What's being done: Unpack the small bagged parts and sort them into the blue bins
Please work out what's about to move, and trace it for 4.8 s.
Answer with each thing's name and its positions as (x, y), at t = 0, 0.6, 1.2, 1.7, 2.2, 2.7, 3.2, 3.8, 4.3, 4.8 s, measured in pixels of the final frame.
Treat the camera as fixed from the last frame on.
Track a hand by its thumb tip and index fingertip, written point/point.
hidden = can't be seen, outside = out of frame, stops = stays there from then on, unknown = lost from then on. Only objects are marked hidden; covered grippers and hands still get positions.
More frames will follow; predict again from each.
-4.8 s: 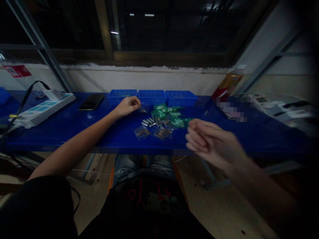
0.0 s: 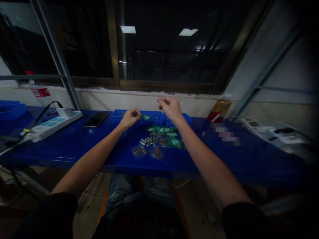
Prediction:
green bag of parts: (145, 118) (147, 117) (146, 115) (148, 119) (146, 116) (147, 115) (143, 119) (147, 128) (149, 124) (145, 116)
left hand: (141, 118)/(140, 116) (141, 110)/(142, 112) (144, 116)/(144, 114) (142, 118)/(146, 116) unknown
right hand: (160, 100)/(158, 103) (151, 118)/(155, 119) (156, 111)/(153, 115) (152, 117)/(153, 114) (152, 119)/(149, 120) (150, 117)/(149, 117) (147, 119)/(142, 117) (144, 129)/(144, 125) (149, 128)/(148, 127) (148, 120)/(147, 118)

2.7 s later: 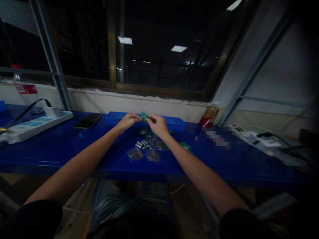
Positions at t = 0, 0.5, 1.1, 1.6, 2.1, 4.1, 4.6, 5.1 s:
green bag of parts: (143, 116) (139, 120) (142, 130) (144, 126) (141, 117) (139, 119) (137, 122) (142, 119)
left hand: (139, 120)/(142, 121) (134, 114)/(134, 118) (122, 113)/(119, 111) (145, 121)/(147, 120) (138, 119)/(137, 118) unknown
right hand: (146, 118)/(144, 119) (143, 120)/(138, 118) (139, 131)/(140, 127) (145, 130)/(143, 129) (144, 121)/(142, 120) (145, 120)/(141, 118) (143, 123)/(139, 120) (148, 119)/(145, 118)

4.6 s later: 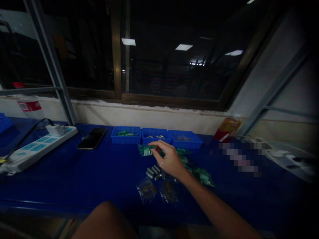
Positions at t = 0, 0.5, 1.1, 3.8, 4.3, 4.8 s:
green bag of parts: (147, 150) (151, 144) (145, 140) (134, 136) stops
small silver metal cylinder: hidden hidden hidden hidden (158, 159) (152, 152)
right hand: (153, 150)/(148, 147) (158, 144)/(155, 142) (150, 144)/(147, 146) (154, 163)/(150, 156) (159, 156)/(153, 155) (154, 152)/(151, 152)

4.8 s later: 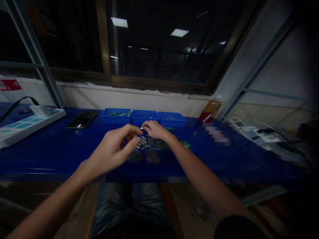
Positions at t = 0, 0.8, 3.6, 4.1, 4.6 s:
small silver metal cylinder: (142, 128) (140, 122) (155, 119) (153, 119) (144, 123)
right hand: (144, 127)/(142, 129) (143, 123)/(142, 122) (155, 119)/(156, 118) (154, 120)/(155, 118) (144, 124)/(144, 122)

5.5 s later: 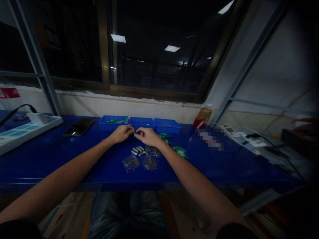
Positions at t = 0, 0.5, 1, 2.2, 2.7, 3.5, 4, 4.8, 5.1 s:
small silver metal cylinder: (135, 132) (136, 129) (138, 129) (137, 127) (138, 126) (154, 121) hidden hidden hidden
clear bag of small metal parts: hidden hidden hidden hidden hidden (139, 137) (136, 133) (136, 127) (137, 128)
left hand: (134, 131)/(134, 133) (135, 125)/(133, 133) (139, 130)/(138, 128) (136, 124)/(133, 132) (138, 128)/(139, 126) (140, 139)/(139, 134) (134, 134)/(137, 131) (133, 124)/(136, 125) (136, 126)/(135, 127)
right hand: (136, 136)/(136, 133) (137, 131)/(137, 130) (140, 126)/(141, 131) (138, 129)/(138, 126) (140, 125)/(141, 130) (155, 121)/(155, 123) (154, 122)/(154, 123) (143, 126)/(143, 126) (144, 128)/(140, 128)

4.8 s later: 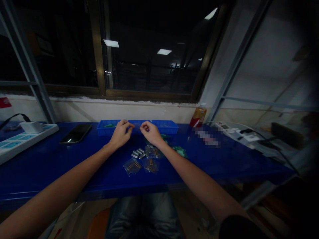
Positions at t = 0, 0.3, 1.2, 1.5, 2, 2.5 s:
clear bag of small metal parts: (134, 130) (135, 131) (135, 130) (139, 130) (133, 128) (143, 125)
left hand: (132, 127)/(135, 128) (134, 129)/(133, 130) (134, 129)/(135, 130) (135, 131)/(139, 129) (129, 120)/(136, 129) (141, 135)/(138, 135)
right hand: (141, 128)/(141, 128) (142, 130)/(139, 131) (138, 129)/(134, 129) (140, 123)/(138, 130) (138, 127)/(134, 126) (148, 123)/(146, 118)

